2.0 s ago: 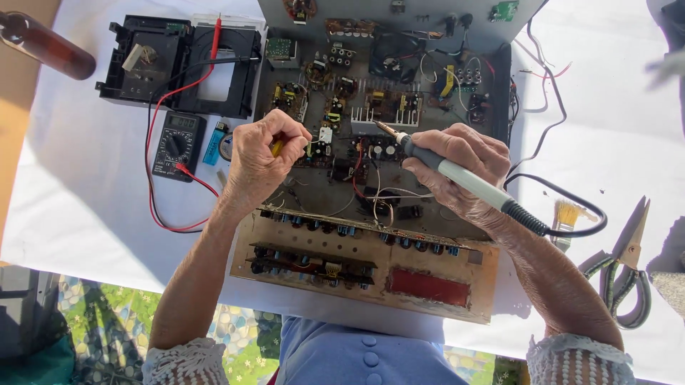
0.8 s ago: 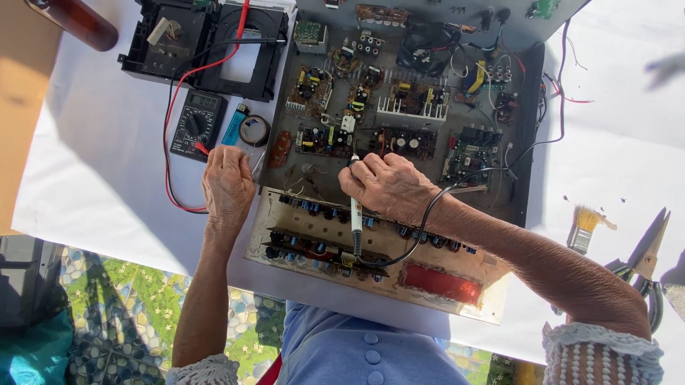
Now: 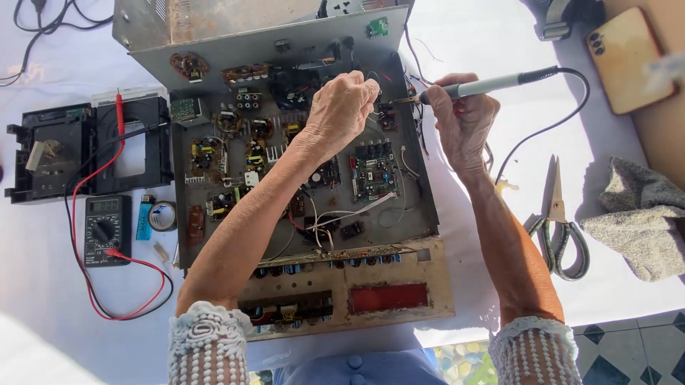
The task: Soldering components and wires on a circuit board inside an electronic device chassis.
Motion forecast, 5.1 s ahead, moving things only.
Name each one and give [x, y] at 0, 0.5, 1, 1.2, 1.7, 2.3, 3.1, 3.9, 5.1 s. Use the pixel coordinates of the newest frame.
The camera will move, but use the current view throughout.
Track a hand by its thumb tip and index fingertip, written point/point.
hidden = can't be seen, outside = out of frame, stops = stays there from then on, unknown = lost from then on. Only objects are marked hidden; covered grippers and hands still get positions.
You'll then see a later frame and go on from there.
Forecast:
white and gray soldering iron: [462, 90] [435, 89] [435, 92] [436, 95] [431, 96] [423, 99] [420, 99] [420, 99] [449, 86]
left hand: [367, 102]/[362, 109] [366, 107]/[371, 105] [364, 105]/[367, 102] [363, 105]/[367, 103] [363, 104]/[369, 99] [362, 104]/[367, 101] [363, 107]/[370, 100] [362, 108]/[372, 103] [347, 119]/[348, 120]
right hand: [434, 85]/[435, 90] [408, 88]/[412, 90] [405, 92]/[410, 94] [406, 94]/[413, 94] [402, 94]/[409, 94] [393, 99]/[402, 97] [394, 96]/[403, 96] [393, 96]/[403, 96] [407, 84]/[415, 92]

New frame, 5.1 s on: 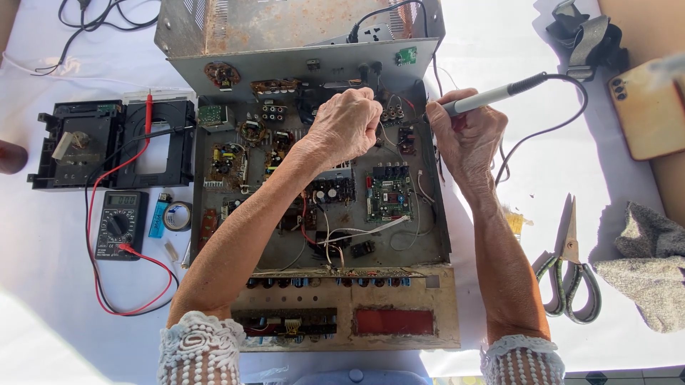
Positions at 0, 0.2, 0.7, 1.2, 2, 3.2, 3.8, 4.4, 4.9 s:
white and gray soldering iron: [471, 103] [429, 114] [395, 125] [391, 123] [389, 125] [389, 127] [388, 127] [390, 127] [384, 129]
left hand: [364, 132]/[366, 133] [338, 144]/[338, 146] [337, 141]/[342, 137] [334, 138]/[339, 132] [336, 131]/[342, 128] [346, 138]/[350, 132] [341, 133]/[346, 129] [343, 132]/[345, 134] [342, 132]/[344, 135]
right hand: [427, 100]/[435, 108] [395, 119]/[402, 121] [367, 131]/[374, 125] [366, 128]/[372, 122] [363, 132]/[369, 124] [363, 132]/[369, 124] [363, 133]/[370, 125] [364, 134]/[369, 124] [360, 139]/[367, 132]

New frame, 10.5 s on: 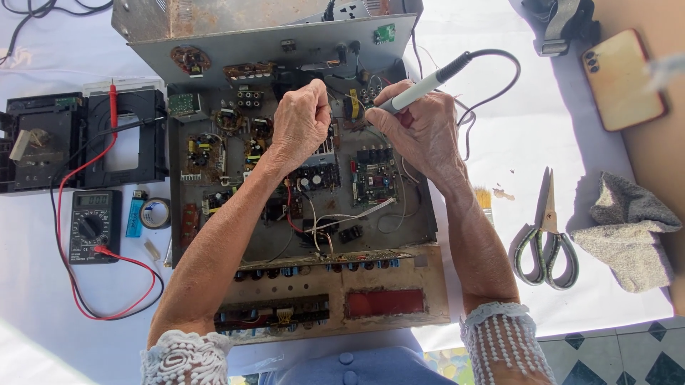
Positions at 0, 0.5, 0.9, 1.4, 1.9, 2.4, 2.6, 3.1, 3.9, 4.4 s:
white and gray soldering iron: [406, 98] [396, 138] [389, 152] [387, 154] [386, 154] [382, 158] [381, 159] [378, 160] [378, 158] [378, 154]
left hand: [322, 109]/[321, 112] [361, 171]/[355, 173] [358, 176]/[354, 176] [350, 173]/[353, 167] [358, 172]/[355, 167] [351, 181]/[347, 184] [349, 178]/[345, 180] [346, 180]/[345, 174] [342, 185]/[344, 180] [343, 185]/[344, 179]
right hand: [369, 108]/[375, 107] [375, 162]/[375, 151] [375, 180]/[373, 165] [383, 181]/[379, 165] [372, 182]/[371, 167] [370, 189]/[370, 171] [370, 188]/[369, 171] [377, 185]/[374, 171] [368, 182]/[370, 167] [364, 179]/[375, 167]

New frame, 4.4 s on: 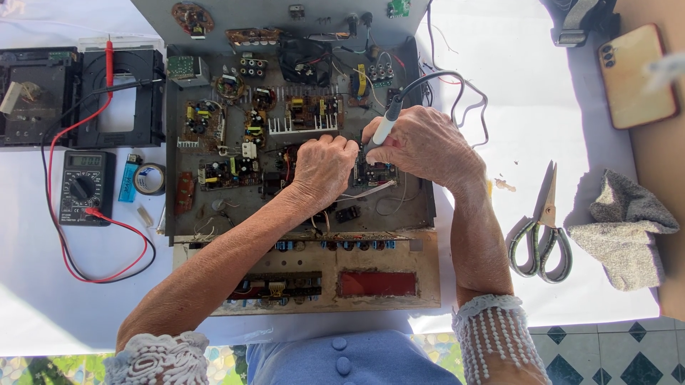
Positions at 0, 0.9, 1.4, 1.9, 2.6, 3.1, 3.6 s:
white and gray soldering iron: [382, 132] [377, 138] [377, 133] [397, 156] [427, 297] [354, 318] [352, 314]
left hand: [343, 164]/[345, 158] [342, 164]/[344, 159] [342, 166]/[344, 160] [350, 162]/[349, 163] [267, 259]/[274, 271] [244, 282]/[244, 281] [254, 264]/[254, 269]
right hand: [366, 157]/[378, 146] [360, 153]/[373, 139] [358, 158]/[379, 147] [371, 173]/[372, 155] [384, 291]/[388, 262] [316, 307]/[316, 281] [314, 304]/[316, 277]

